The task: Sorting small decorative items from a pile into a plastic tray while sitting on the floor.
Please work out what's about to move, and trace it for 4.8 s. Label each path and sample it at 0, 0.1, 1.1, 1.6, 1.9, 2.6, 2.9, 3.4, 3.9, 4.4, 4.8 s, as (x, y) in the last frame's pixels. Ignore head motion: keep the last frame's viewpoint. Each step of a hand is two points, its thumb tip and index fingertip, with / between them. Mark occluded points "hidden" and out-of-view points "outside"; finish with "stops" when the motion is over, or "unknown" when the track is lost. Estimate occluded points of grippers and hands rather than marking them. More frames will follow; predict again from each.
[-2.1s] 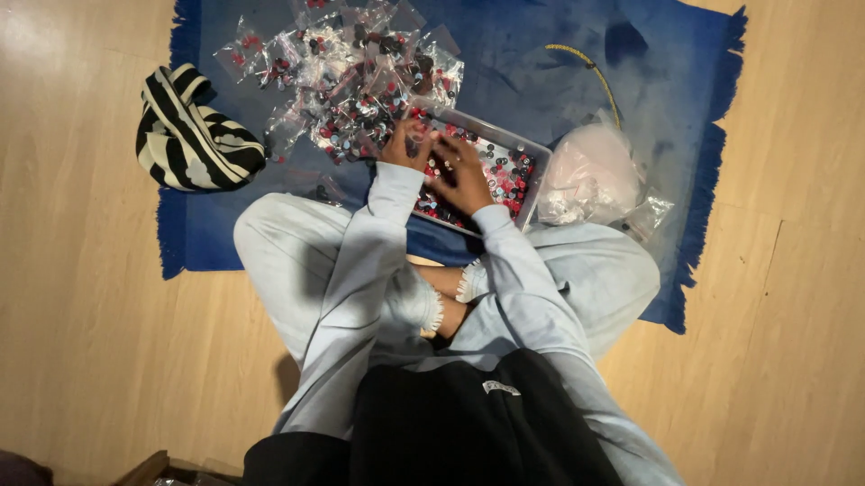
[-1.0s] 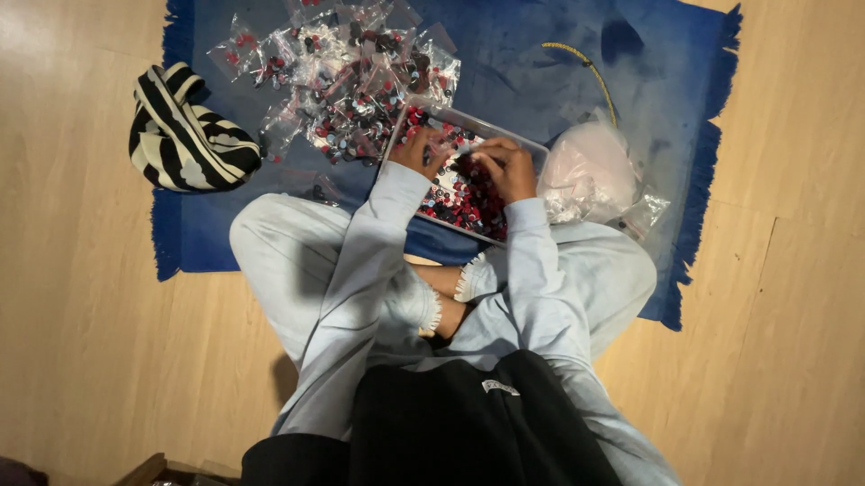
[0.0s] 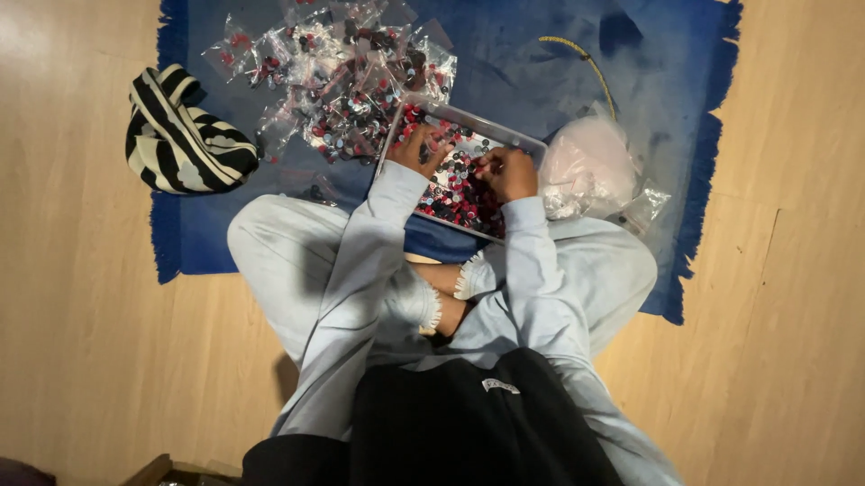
right hand: (483, 176)/(479, 166) (486, 175)/(483, 165) (474, 179)/(472, 169) (476, 146)/(477, 141) (486, 152)/(487, 143) (473, 164)/(474, 159) (471, 164)/(472, 151) (457, 146)/(456, 140) (454, 181)/(454, 175) (461, 150)/(466, 145) (491, 176)/(500, 173)

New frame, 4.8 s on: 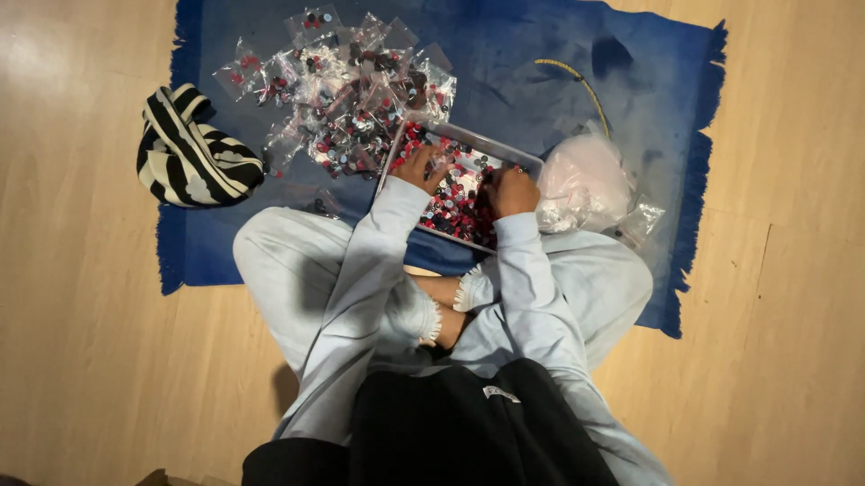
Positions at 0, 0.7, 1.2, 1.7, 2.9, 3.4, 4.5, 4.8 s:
small clear zip bag of buttons: (434, 166) (445, 169) (422, 161) (433, 166) (420, 162) (430, 168) (415, 162) (425, 165)
left hand: (450, 167)/(439, 152) (456, 175)/(446, 158) (446, 155)/(431, 145) (454, 165)/(441, 153) (444, 156)/(430, 147) (452, 166)/(438, 154) (436, 156)/(425, 149) (447, 160)/(434, 152)
right hand: (489, 190)/(498, 187) (466, 164)/(469, 162) (504, 208)/(511, 211) (466, 209)/(466, 203) (438, 221)/(436, 211) (472, 183)/(477, 167) (449, 198)/(446, 194) (468, 174)/(473, 169)

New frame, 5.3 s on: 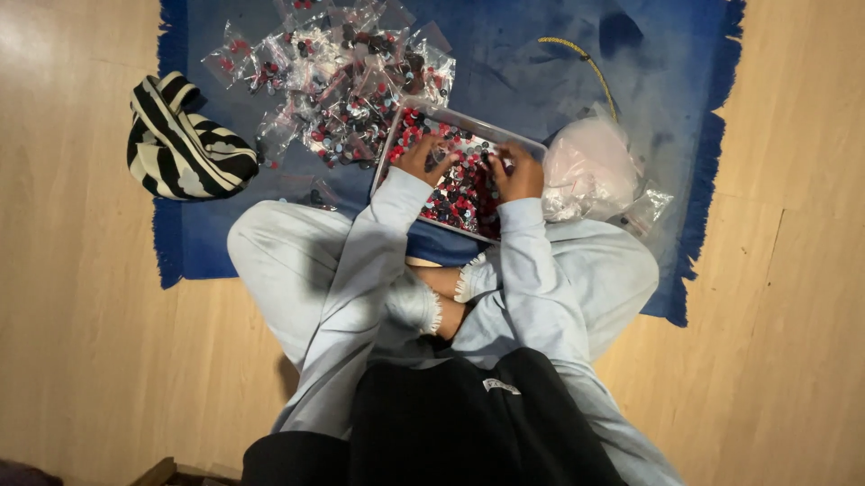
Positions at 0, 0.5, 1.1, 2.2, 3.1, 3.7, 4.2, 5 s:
small clear zip bag of buttons: (437, 157) (435, 157) (448, 156) (340, 129) hidden hidden hidden hidden
small clear zip bag: hidden hidden hidden hidden (592, 171) (598, 183) (598, 184) (450, 177)
left hand: (459, 158)/(445, 144) (455, 157)/(442, 141) (462, 163)/(449, 148) (351, 112)/(344, 115) (423, 170)/(417, 156) (440, 174)/(434, 162) (442, 175)/(439, 163) (454, 168)/(451, 159)
right hand: (489, 159)/(498, 148) (470, 167)/(466, 162) (476, 150)/(475, 140) (585, 185)/(595, 188) (580, 160)/(595, 162) (603, 182)/(600, 175) (620, 177)/(619, 171) (463, 174)/(467, 168)

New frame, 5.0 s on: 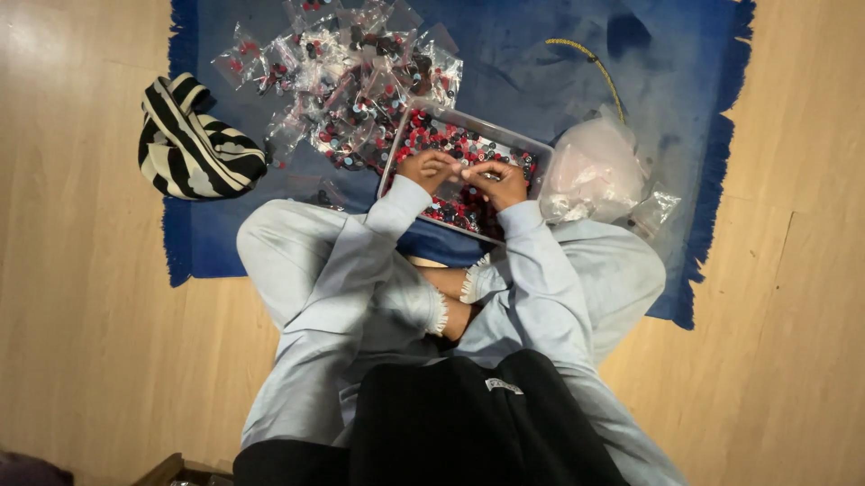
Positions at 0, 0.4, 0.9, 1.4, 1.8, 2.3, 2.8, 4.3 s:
left hand: (457, 169)/(455, 160) (452, 158)/(457, 156) (462, 184)/(462, 153) (448, 198)/(447, 170) (444, 184)/(443, 184) (449, 183)/(445, 179) (456, 195)/(459, 167) (452, 191)/(449, 139)

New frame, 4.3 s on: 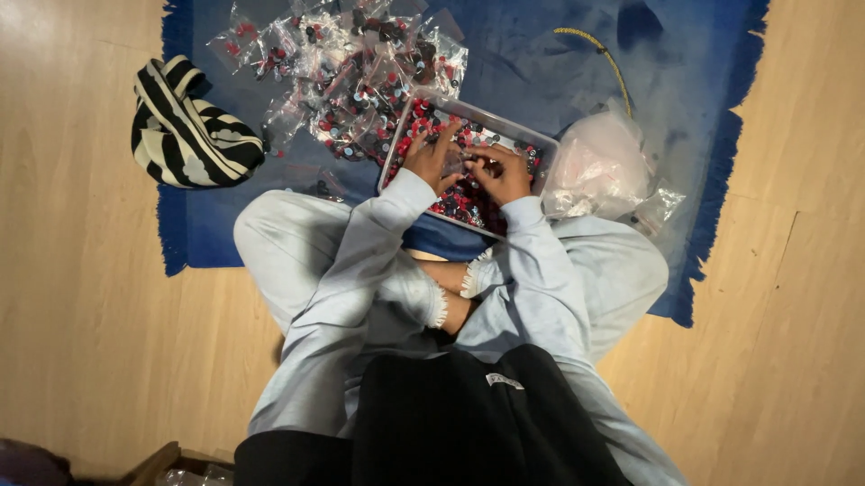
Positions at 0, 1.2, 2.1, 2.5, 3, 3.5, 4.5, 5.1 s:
right hand: (472, 163)/(464, 153) (476, 167)/(481, 162) (485, 167)/(485, 163) (480, 158)/(482, 154) (480, 162)/(485, 150) (478, 161)/(475, 152) (473, 159)/(470, 151) (456, 161)/(455, 157)

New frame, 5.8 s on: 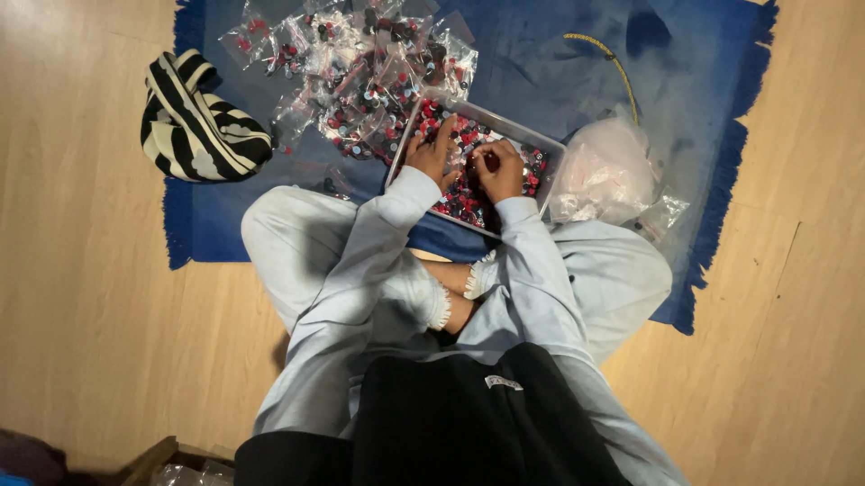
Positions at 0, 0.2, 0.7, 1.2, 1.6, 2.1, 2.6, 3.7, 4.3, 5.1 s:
right hand: (475, 154)/(475, 152) (461, 161)/(461, 155) (476, 165)/(477, 158) (480, 159)/(480, 154) (464, 163)/(464, 156) (467, 161)/(469, 159) (463, 160)/(462, 155) (458, 162)/(458, 156) (462, 163)/(462, 159) (455, 159)/(456, 155)

